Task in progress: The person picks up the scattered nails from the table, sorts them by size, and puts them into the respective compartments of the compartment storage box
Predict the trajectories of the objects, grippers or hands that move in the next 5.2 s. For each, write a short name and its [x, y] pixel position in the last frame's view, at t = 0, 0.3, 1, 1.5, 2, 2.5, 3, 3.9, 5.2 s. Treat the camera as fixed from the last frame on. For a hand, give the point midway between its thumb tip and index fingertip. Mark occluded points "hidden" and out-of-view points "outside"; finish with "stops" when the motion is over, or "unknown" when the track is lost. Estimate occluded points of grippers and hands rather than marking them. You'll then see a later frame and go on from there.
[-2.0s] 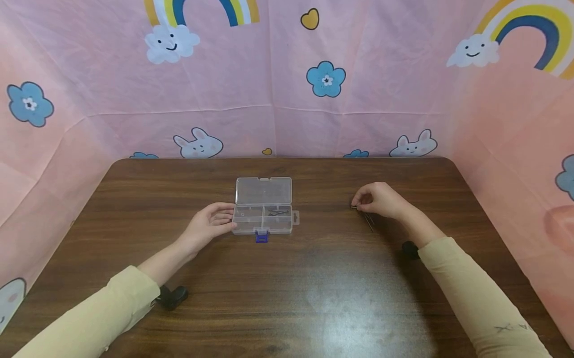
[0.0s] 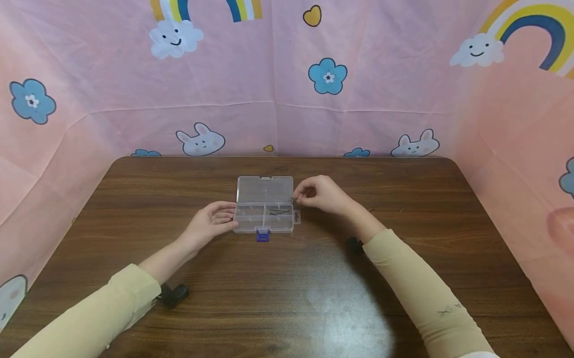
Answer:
long metal nail: [296, 199] [287, 203] [277, 209] [276, 209] hidden hidden hidden hidden hidden
right hand: [288, 199] [279, 203] [268, 208] [267, 209] [266, 207] [287, 197] [323, 191] [357, 202] [360, 206]

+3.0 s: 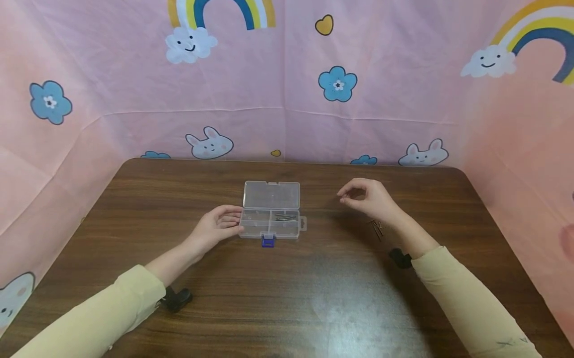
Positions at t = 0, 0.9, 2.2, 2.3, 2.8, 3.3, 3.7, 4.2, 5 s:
long metal nail: [373, 220] [373, 220] [368, 214] [367, 212] [348, 204] [321, 201] [303, 203] [288, 208] [281, 210]
right hand: [331, 198] [364, 209] [366, 214] [365, 212] [345, 206] [319, 203] [301, 204] [288, 208] [281, 210]

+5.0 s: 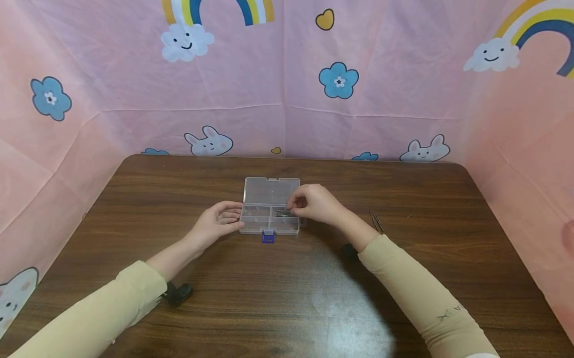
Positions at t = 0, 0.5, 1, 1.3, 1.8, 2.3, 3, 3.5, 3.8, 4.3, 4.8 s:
right hand: [283, 210] [286, 208] [302, 204] [319, 204] [347, 206] [363, 214] [371, 228] [371, 231] [371, 232] [376, 230] [378, 224]

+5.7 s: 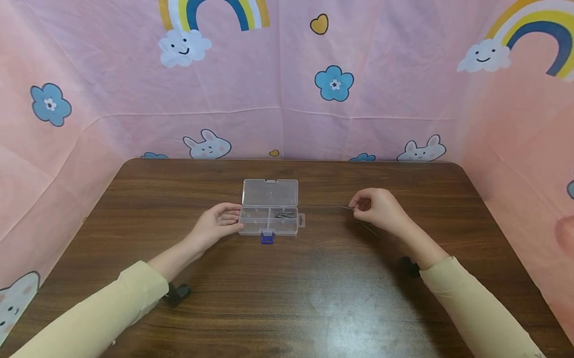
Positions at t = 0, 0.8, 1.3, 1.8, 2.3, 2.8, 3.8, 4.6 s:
long metal nail: [346, 207] [302, 206] [288, 209] [282, 211] hidden hidden hidden hidden
right hand: [345, 209] [300, 206] [285, 210] [280, 211] [286, 207] [308, 205] [353, 218] [364, 231]

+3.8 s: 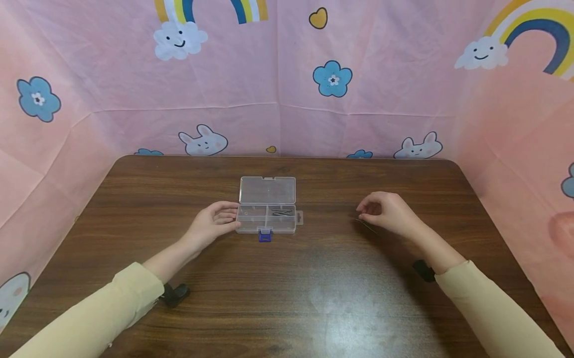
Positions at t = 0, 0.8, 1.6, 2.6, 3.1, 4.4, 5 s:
long metal nail: [367, 226] [364, 223] [363, 221] [337, 209] [314, 204] [281, 204] [280, 207]
right hand: [350, 214] [361, 228] [362, 225] [332, 211] [308, 205] [276, 205] [276, 205]

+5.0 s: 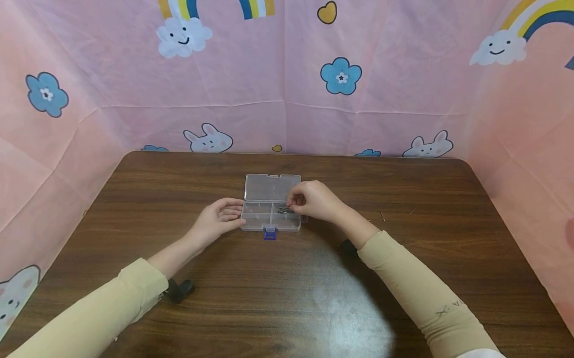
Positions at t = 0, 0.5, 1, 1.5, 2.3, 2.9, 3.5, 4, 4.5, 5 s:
small metal nail: hidden hidden hidden hidden [364, 216] [364, 216] [366, 216] [367, 217] [357, 210] [333, 206]
right hand: [282, 206] [283, 207] [303, 198] [326, 198] [352, 207] [357, 216] [358, 217] [360, 218] [349, 212] [325, 207]

